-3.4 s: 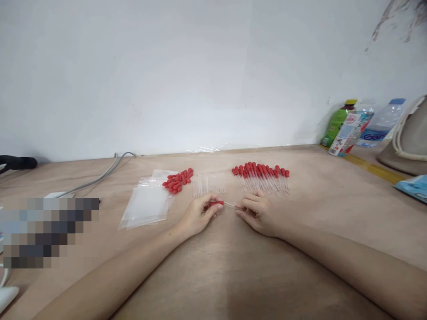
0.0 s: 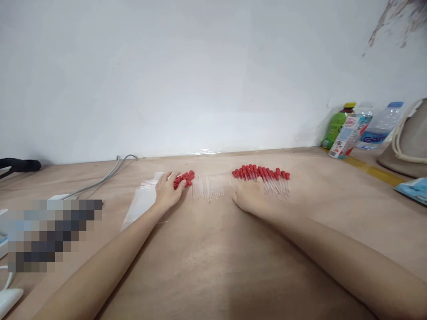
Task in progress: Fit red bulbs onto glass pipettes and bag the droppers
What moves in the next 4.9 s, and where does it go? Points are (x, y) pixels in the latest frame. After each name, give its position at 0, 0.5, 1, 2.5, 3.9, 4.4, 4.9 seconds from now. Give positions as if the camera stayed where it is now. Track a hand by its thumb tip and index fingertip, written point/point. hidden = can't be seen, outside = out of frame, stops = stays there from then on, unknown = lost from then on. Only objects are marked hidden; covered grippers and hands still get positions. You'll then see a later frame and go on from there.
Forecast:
red rubber bulb: hidden hidden (189, 185) (218, 205) (222, 213) (220, 209) (258, 185)
clear glass pipette: (234, 186) (248, 196) (246, 197) (232, 206) (232, 213) (230, 211) hidden
left hand: (184, 181)/(181, 174) (198, 187)/(195, 176) (197, 183)/(195, 184) (221, 207)/(225, 207) (225, 216)/(227, 216) (223, 212)/(226, 208) (218, 210)/(221, 206)
right hand: (237, 192)/(241, 197) (255, 201)/(259, 205) (251, 199)/(255, 202) (240, 210)/(235, 210) (236, 211)/(240, 221) (235, 212)/(237, 220) (251, 186)/(254, 193)

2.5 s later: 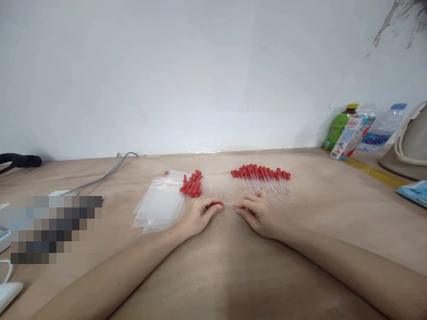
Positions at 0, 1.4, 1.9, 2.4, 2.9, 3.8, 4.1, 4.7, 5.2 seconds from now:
red rubber bulb: (218, 204) (221, 212) (220, 208) (259, 184) hidden hidden hidden hidden hidden
clear glass pipette: hidden hidden hidden hidden hidden hidden (230, 178) (239, 190) (239, 191)
left hand: (221, 205)/(224, 205) (225, 215)/(227, 215) (222, 211)/(226, 207) (218, 209)/(221, 205) (213, 207)/(214, 206) (195, 186)/(190, 185) (188, 184)/(187, 184) (186, 189)/(193, 184) (192, 182)/(191, 177)
right hand: (240, 209)/(234, 209) (236, 210)/(239, 220) (234, 211)/(236, 219) (251, 185)/(255, 193) (243, 176)/(247, 183) (232, 182)/(235, 186) (234, 182)/(237, 186) (245, 194)/(248, 197) (243, 194)/(246, 197)

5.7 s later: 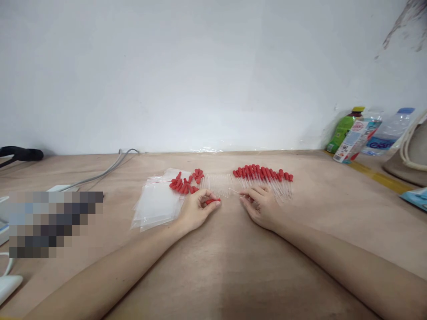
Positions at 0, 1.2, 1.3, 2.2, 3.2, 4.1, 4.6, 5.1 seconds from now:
red rubber bulb: (213, 201) (219, 206) (220, 207) (218, 208) (227, 204) (245, 176) hidden hidden
clear glass pipette: (238, 195) (231, 207) (232, 207) (233, 207) (240, 208) hidden hidden hidden
left hand: (219, 203)/(216, 200) (221, 208)/(222, 208) (222, 210)/(223, 209) (224, 212)/(225, 200) (221, 210)/(223, 194) (222, 211)/(223, 210) (221, 210)/(223, 210) (197, 188)/(194, 187)
right hand: (244, 198)/(240, 196) (240, 209)/(236, 212) (240, 207)/(236, 211) (240, 206)/(236, 210) (245, 207)/(249, 216) (240, 176)/(246, 183) (230, 183)/(232, 186) (252, 193)/(251, 192)

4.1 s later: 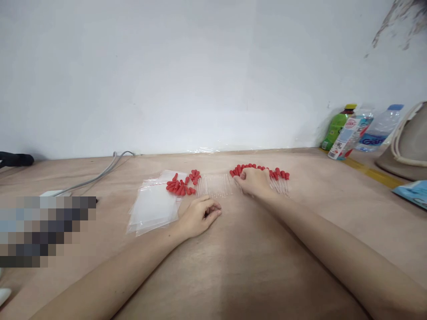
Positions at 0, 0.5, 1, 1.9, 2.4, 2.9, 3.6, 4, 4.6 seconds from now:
red rubber bulb: hidden hidden hidden (217, 209) (215, 202) (218, 208) (217, 211) (226, 201) (233, 174)
clear glass pipette: hidden hidden (246, 189) (237, 197) (231, 203) (232, 208) (230, 211) (238, 206) hidden
left hand: (219, 212)/(221, 211) (218, 211)/(220, 211) (194, 189)/(191, 188) (220, 216)/(223, 205) (219, 203)/(220, 202) (221, 209)/(222, 210) (223, 213)/(223, 212) (219, 207)/(217, 193) (216, 210)/(216, 211)
right hand: (237, 176)/(243, 183) (227, 183)/(229, 186) (249, 193)/(248, 192) (244, 201)/(237, 197) (240, 208)/(233, 206) (240, 208)/(230, 208) (233, 210)/(232, 217) (243, 205)/(248, 215) (232, 178)/(236, 183)

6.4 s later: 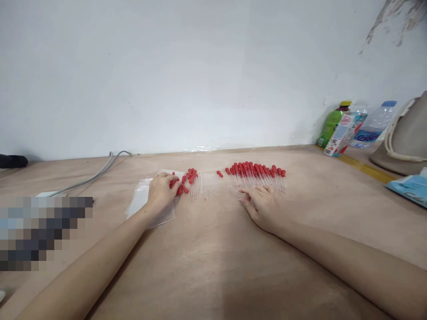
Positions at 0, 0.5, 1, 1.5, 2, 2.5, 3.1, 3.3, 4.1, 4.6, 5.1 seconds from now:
red rubber bulb: (173, 182) (209, 197) (212, 201) (216, 207) (216, 207) (216, 205) (218, 209) (219, 211) (217, 208) (223, 196) (232, 170)
clear glass pipette: (236, 191) (234, 195) (228, 203) (228, 206) (227, 206) (228, 204) (226, 208) (226, 210) (229, 207) (235, 199) hidden
left hand: (180, 181)/(180, 181) (213, 201)/(210, 199) (217, 204)/(216, 204) (218, 209)/(220, 209) (219, 210)/(221, 208) (216, 207)/(220, 202) (221, 213)/(223, 207) (222, 214)/(223, 209) (218, 212)/(221, 206) (216, 208)/(216, 192) (214, 208)/(218, 209)
right hand: (244, 198)/(241, 195) (242, 201)/(238, 200) (236, 207)/(234, 209) (237, 206)/(232, 209) (234, 207)/(233, 210) (237, 206)/(228, 202) (235, 210)/(228, 210) (232, 211)/(227, 212) (235, 208)/(228, 208) (239, 198)/(241, 201) (231, 172)/(234, 176)

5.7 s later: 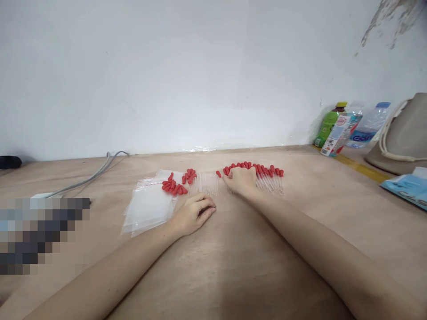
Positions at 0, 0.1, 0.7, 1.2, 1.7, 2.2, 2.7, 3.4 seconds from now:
red rubber bulb: hidden hidden hidden hidden (205, 185) (215, 206) (217, 202) (219, 207)
clear glass pipette: hidden hidden hidden (234, 195) (235, 198) (234, 199) (229, 202) (229, 206)
left hand: (213, 209)/(216, 210) (213, 208)/(216, 210) (203, 197)/(202, 197) (193, 179)/(187, 182) (202, 188)/(199, 188) (218, 209)/(219, 202) (217, 205)/(221, 202) (218, 210)/(224, 205)
right hand: (225, 175)/(231, 180) (221, 178)/(226, 182) (224, 182)/(226, 182) (244, 200)/(236, 197) (242, 200)/(238, 200) (241, 202)/(232, 198) (237, 206)/(229, 203) (238, 206)/(228, 205)

